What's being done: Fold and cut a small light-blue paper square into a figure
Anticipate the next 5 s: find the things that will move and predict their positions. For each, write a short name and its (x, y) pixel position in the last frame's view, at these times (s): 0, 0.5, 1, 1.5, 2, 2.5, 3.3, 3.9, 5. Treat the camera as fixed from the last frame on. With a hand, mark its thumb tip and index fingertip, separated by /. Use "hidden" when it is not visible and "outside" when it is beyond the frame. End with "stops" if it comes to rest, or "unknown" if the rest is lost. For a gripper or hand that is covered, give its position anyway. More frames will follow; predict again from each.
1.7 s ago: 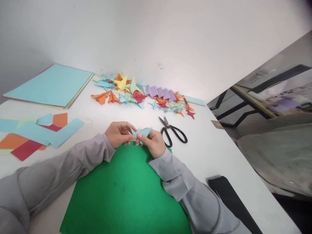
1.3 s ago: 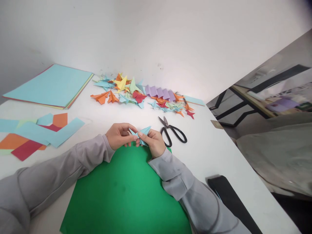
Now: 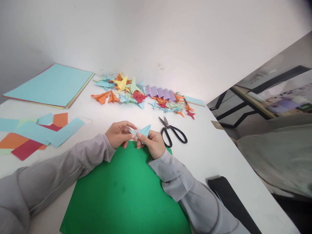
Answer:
light-blue folded paper figure: (141, 132) (142, 133) (141, 133) (141, 133) (141, 134) (139, 128) (140, 128) (139, 127) (137, 119)
left hand: (141, 137)/(136, 130) (138, 132)/(136, 130) (139, 139)/(136, 128) (138, 137)/(137, 129) (136, 138)/(137, 132) (137, 133)/(136, 125) (136, 129)/(138, 125) (138, 132)/(136, 131) (132, 123)/(134, 120)
right hand: (137, 133)/(137, 140) (135, 136)/(136, 141) (140, 130)/(136, 142) (139, 131)/(135, 141) (135, 138)/(138, 135) (138, 134)/(138, 138) (140, 130)/(139, 133) (136, 135)/(136, 130) (138, 120)/(138, 126)

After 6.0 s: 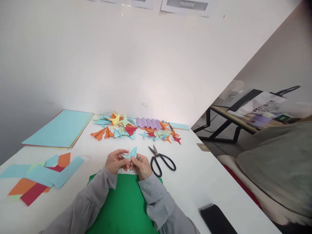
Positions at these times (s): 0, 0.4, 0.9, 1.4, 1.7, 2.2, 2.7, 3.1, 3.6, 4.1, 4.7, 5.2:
light-blue folded paper figure: (131, 154) (130, 153) (127, 153) (126, 153) (127, 153) (125, 147) (128, 148) (129, 146) (130, 147) (129, 144) (129, 144) (129, 147)
left hand: (132, 159)/(129, 153) (129, 157)/(127, 151) (131, 158)/(126, 151) (128, 155)/(124, 153) (130, 156)/(126, 154) (129, 151)/(122, 149) (127, 146)/(125, 150) (129, 149)/(125, 149) (130, 151)/(126, 150) (128, 148)/(126, 142) (128, 149)/(125, 145) (128, 149)/(126, 146)
right hand: (132, 156)/(131, 163) (132, 154)/(130, 160) (132, 153)/(132, 157) (126, 158)/(127, 163) (126, 159)/(128, 164) (125, 153)/(128, 158) (128, 150)/(128, 155) (132, 147)/(131, 152) (129, 149)/(131, 154) (133, 147)/(134, 143) (132, 149)/(132, 143) (133, 150)/(133, 149)

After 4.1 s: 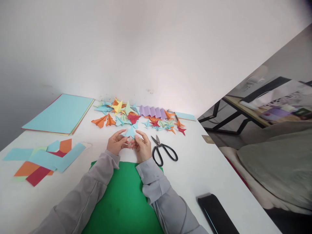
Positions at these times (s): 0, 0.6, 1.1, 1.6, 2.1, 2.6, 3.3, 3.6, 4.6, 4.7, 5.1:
light-blue folded paper figure: (131, 133) (131, 133) (131, 136) (129, 135) (129, 136) (130, 135) (122, 133) (127, 139) (126, 135) (125, 135) (122, 132)
left hand: (130, 137)/(127, 130) (129, 138)/(127, 133) (130, 138)/(128, 134) (131, 140)/(126, 135) (128, 138)/(124, 129) (129, 137)/(124, 134) (123, 133)/(119, 133) (130, 139)/(127, 137) (129, 139)/(123, 135) (128, 138)/(122, 135) (124, 134)/(120, 133)
right hand: (135, 136)/(136, 131) (134, 138)/(134, 132) (135, 139)/(135, 138) (131, 138)/(132, 137) (131, 139)/(136, 136) (129, 139)/(130, 142) (135, 135)/(132, 135) (134, 136)/(133, 138) (126, 142)/(128, 143) (125, 144)/(128, 143) (156, 146)/(155, 143)

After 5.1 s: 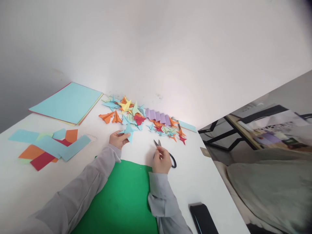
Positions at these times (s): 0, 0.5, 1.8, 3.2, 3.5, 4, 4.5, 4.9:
light-blue folded paper figure: (129, 131) (130, 131) (136, 133) stops
black scissors: (163, 153) (159, 151) (141, 165) stops
left hand: (131, 133)/(127, 132) (132, 134)/(129, 132) (137, 137)/(133, 136) stops
right hand: (158, 150)/(157, 147) (156, 153)/(164, 148) (137, 161)/(134, 155) stops

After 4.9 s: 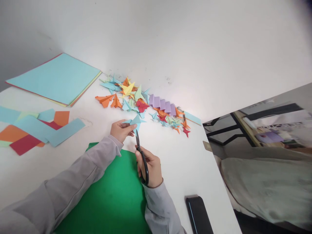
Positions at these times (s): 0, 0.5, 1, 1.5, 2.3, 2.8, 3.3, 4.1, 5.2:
left hand: (139, 126)/(132, 123) (139, 126)/(133, 124) (139, 126)/(133, 125) (140, 126)/(134, 126) (140, 125)/(135, 126) (140, 126)/(134, 126) (139, 126)/(132, 125) (138, 125)/(134, 126) (136, 124)/(137, 129)

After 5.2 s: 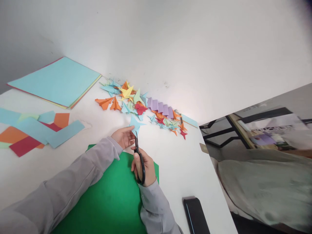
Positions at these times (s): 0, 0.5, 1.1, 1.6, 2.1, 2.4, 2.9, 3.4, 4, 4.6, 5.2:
light-blue folded paper figure: (136, 124) (136, 124) (135, 123) (136, 123) (131, 119) (137, 128) (138, 129) (144, 141) (141, 137) (141, 138) (146, 139)
black scissors: (139, 156) (139, 156) (139, 156) (139, 156) (143, 155) (160, 146) (158, 146) (163, 147) stops
left hand: (135, 126)/(136, 131) (135, 127)/(134, 131) (136, 127)/(134, 130) (137, 127)/(134, 130) (133, 123)/(131, 125) (139, 129)/(137, 128) (138, 133)/(137, 130) (140, 138)/(139, 136) (145, 140)/(139, 137) (144, 136)/(137, 135) (147, 139)/(140, 137)
right hand: (135, 152)/(130, 148) (135, 152)/(131, 148) (134, 152)/(131, 149) (133, 153)/(131, 150) (136, 150)/(139, 145) (156, 147)/(162, 143) (156, 146)/(159, 141) (139, 141)/(139, 140) (142, 138)/(140, 139) (147, 134)/(144, 137) (147, 135)/(139, 140)

